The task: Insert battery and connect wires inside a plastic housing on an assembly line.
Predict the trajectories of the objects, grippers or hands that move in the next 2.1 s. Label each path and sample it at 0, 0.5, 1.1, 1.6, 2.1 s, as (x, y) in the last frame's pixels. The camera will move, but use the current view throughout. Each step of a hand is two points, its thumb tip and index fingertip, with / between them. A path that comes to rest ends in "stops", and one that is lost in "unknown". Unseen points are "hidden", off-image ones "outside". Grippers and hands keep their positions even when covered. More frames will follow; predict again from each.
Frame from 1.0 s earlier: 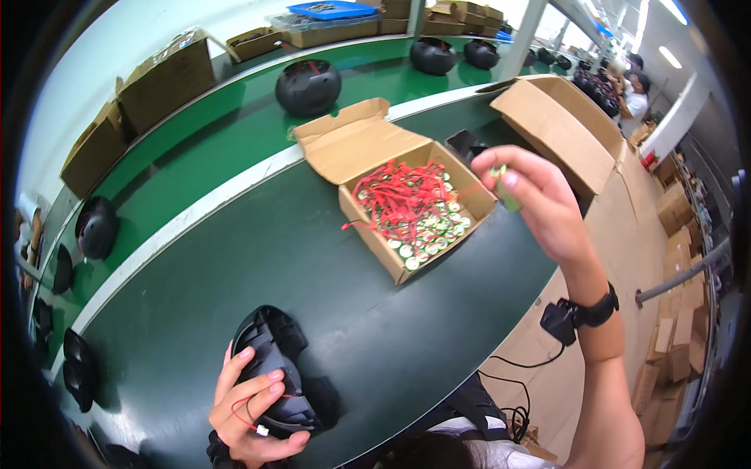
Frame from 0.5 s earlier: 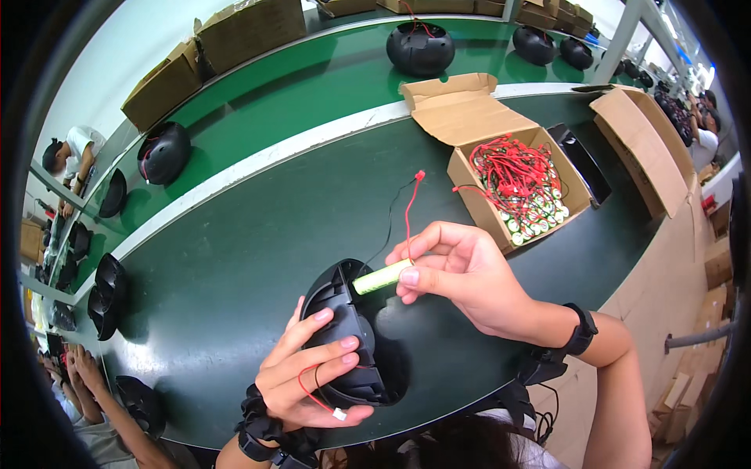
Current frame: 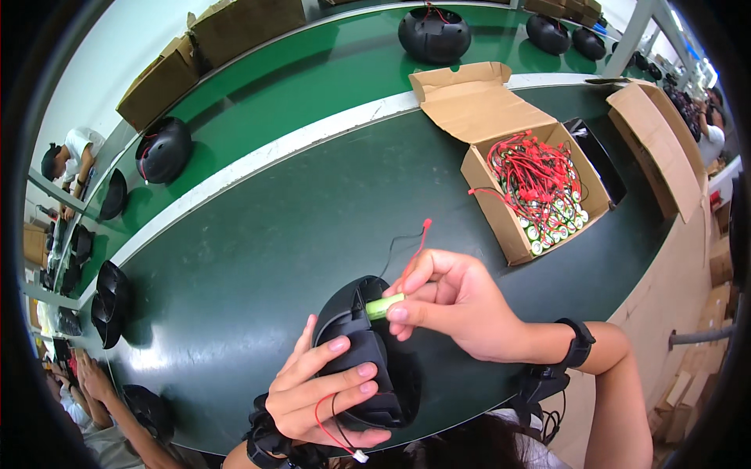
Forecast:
black plastic housing: (358, 354) (361, 355) (352, 354) (361, 379) (376, 369)
green battery with red and black wires: (383, 307) (388, 311) (378, 311) (390, 344) (401, 326)
left hand: (390, 426)/(372, 383) (395, 429)/(382, 388) (382, 427)/(370, 385) (385, 451)/(379, 420) (404, 442)/(402, 402)
right hand: (399, 308)/(410, 293) (402, 315)/(410, 302) (401, 311)/(387, 282) (392, 344)/(355, 309) (420, 354)/(403, 340)

